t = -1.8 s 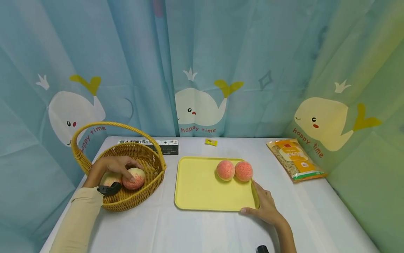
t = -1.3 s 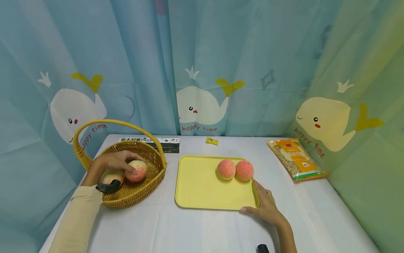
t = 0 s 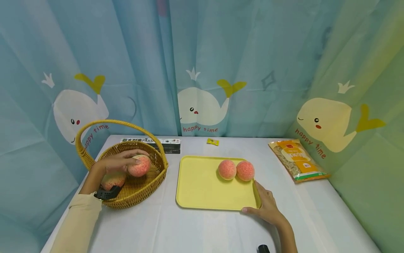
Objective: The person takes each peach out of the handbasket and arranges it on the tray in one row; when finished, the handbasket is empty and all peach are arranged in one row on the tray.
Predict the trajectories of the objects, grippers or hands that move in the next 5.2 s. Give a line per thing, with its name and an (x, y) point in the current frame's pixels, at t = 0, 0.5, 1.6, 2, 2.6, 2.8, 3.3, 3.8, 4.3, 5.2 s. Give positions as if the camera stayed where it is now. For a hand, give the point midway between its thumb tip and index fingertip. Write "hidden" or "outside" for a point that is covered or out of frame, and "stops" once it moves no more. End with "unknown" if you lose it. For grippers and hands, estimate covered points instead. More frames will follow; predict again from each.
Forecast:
pink and cream peach: (139, 165) (144, 166) (147, 168) (157, 175) (175, 183) (183, 185) (191, 179) (200, 172) (207, 169) (210, 170)
left hand: (152, 159) (156, 165) (161, 168) (170, 174) (188, 183) (195, 184) (203, 180) (211, 172) (218, 168) (221, 168)

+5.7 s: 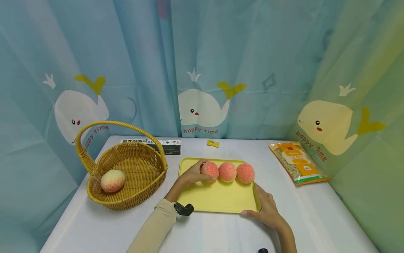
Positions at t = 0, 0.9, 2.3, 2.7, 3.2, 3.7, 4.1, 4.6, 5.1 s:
left hand: (219, 169) (218, 168) (210, 180) (188, 181) (153, 166) (138, 164) (136, 167) (135, 172) (132, 178)

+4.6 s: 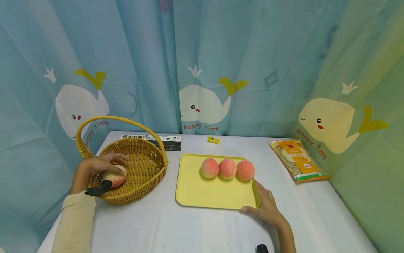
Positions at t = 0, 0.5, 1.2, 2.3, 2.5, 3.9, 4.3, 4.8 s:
pink and cream peach: (114, 176) (116, 175) (116, 176) (125, 167) (127, 166) (152, 175) (168, 179) (183, 180)
left hand: (135, 168) (132, 174) (132, 175) (140, 165) (143, 164) (164, 174) (182, 179) (194, 178)

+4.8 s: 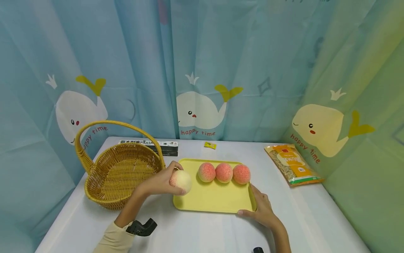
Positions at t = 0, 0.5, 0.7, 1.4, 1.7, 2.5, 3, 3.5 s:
pink and cream peach: (181, 182) (184, 177) (184, 176) (186, 171) stops
left hand: (191, 181) (196, 173) (197, 170) (199, 171) stops

